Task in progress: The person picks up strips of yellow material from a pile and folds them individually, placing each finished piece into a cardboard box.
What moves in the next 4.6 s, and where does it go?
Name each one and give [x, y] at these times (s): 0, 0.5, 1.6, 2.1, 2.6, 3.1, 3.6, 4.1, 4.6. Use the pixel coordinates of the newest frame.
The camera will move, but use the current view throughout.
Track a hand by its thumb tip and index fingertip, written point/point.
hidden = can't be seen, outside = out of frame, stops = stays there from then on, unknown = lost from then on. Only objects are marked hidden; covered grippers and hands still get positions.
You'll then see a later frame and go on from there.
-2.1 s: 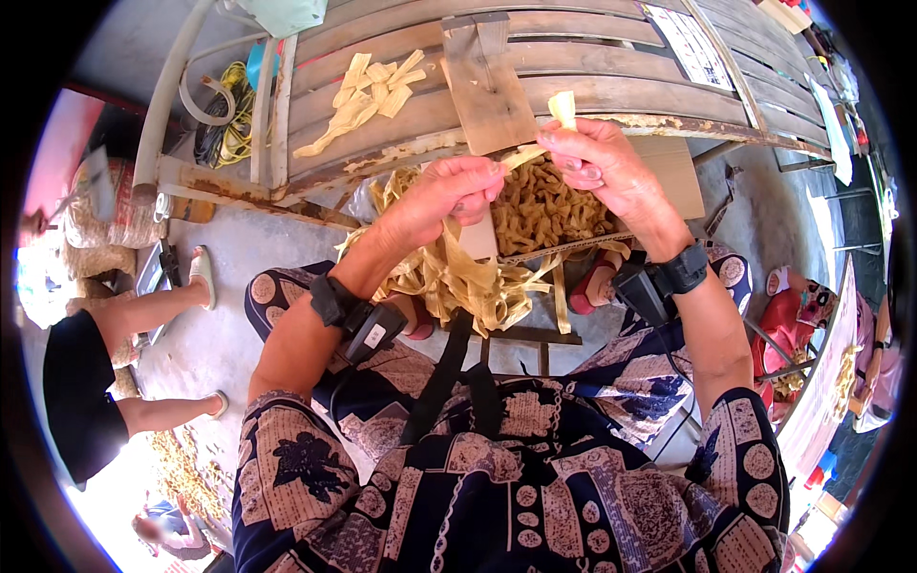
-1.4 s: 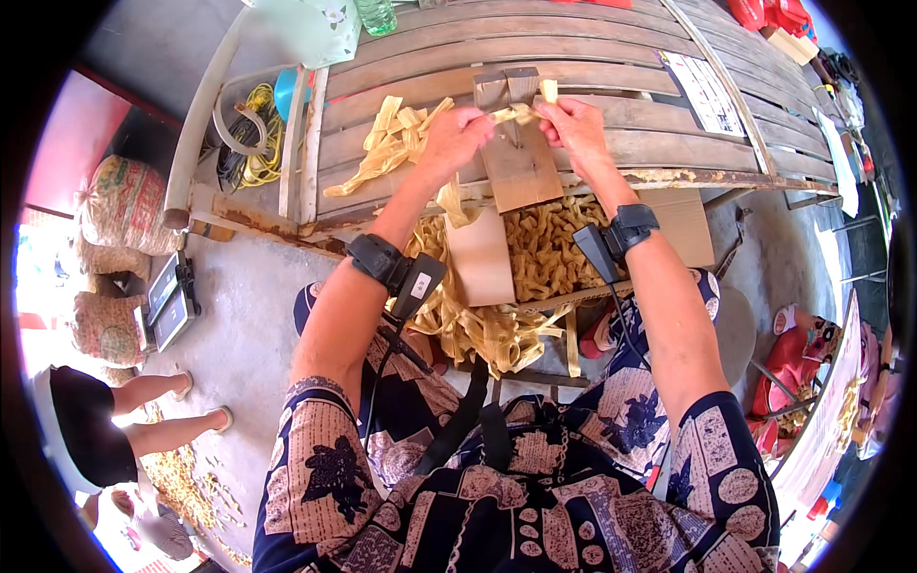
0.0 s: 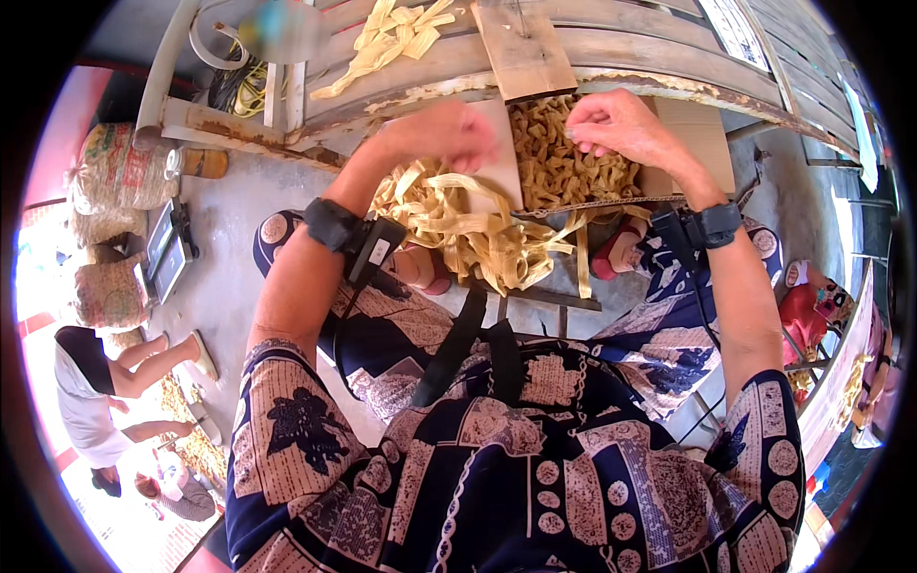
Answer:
long yellow strip: hidden [483, 216] [579, 155] [565, 145] [524, 116] [543, 116] [545, 124] [552, 96] [551, 95]
left hand: [499, 143]/[492, 157] [458, 216]/[463, 197] [531, 176]/[558, 160] [529, 159]/[543, 146] [548, 112]/[557, 129] [556, 122]/[561, 143] [568, 132]/[584, 153] [538, 75]/[554, 95] [556, 104]/[542, 89]
right hand: [571, 133]/[572, 134] [566, 142]/[566, 143] [577, 118]/[593, 132] [587, 125]/[583, 127] [582, 66]/[522, 88] [540, 101]/[523, 91] [557, 130]/[534, 98] [547, 100]/[553, 113] [545, 112]/[541, 107]

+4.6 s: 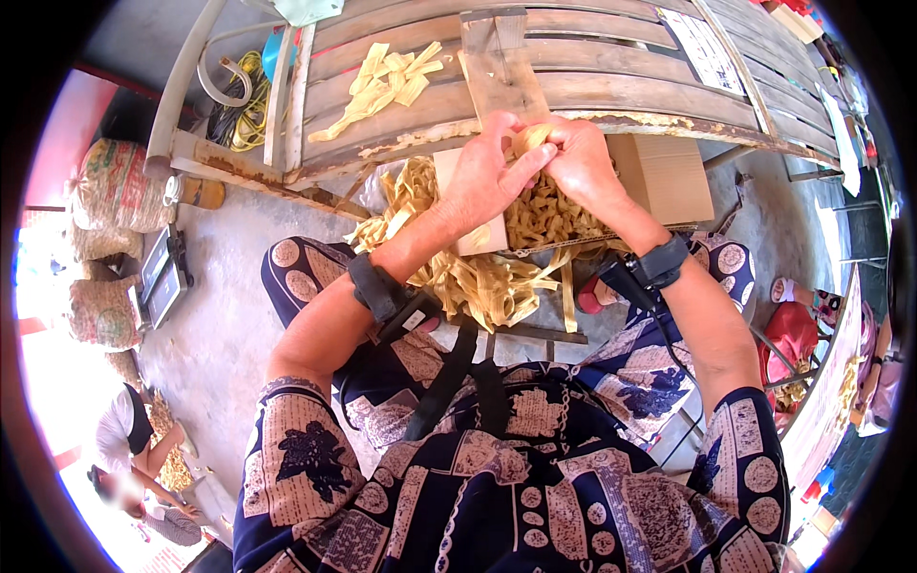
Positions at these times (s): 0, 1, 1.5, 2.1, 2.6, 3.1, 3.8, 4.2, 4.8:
long yellow strip: [532, 139] [542, 126] [548, 141] [518, 127] [517, 131] [506, 135] [514, 100] [498, 75] [492, 70]
left hand: [536, 148]/[523, 133] [532, 138]/[536, 129] [515, 157]/[518, 177] [497, 139]/[497, 161] [513, 156]/[494, 144] [530, 142]/[531, 149] [492, 114]/[503, 129] [473, 78]/[481, 98] [462, 73]/[463, 95]
right hand: [527, 155]/[523, 151] [569, 102]/[564, 107] [516, 158]/[509, 154] [546, 109]/[543, 117] [517, 122]/[545, 126] [519, 111]/[520, 141] [556, 80]/[548, 97] [550, 59]/[548, 64] [560, 55]/[552, 61]

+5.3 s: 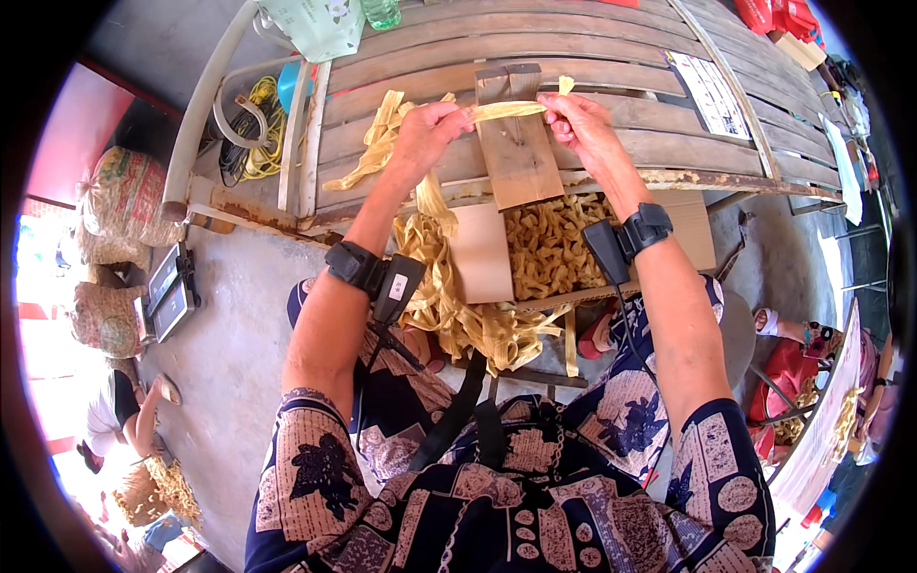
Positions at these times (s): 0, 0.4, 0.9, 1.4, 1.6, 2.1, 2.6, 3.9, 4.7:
long yellow strip: [494, 110] [451, 119] [540, 178] [525, 229] [531, 194] [529, 213] [538, 188] [542, 189] [486, 154]
left hand: [469, 113]/[468, 129] [441, 125]/[447, 140] [538, 205]/[535, 195] [498, 206]/[495, 207] [520, 200]/[525, 215] [547, 217]/[557, 231] [529, 176]/[533, 187] [518, 201]/[515, 222] [497, 163]/[514, 167]
right hand: [544, 100]/[544, 108] [565, 120]/[560, 131] [552, 174]/[551, 179] [554, 243]/[547, 249] [567, 202]/[527, 210] [536, 212]/[523, 190] [534, 190]/[536, 194] [577, 166]/[582, 177] [522, 221]/[505, 206]

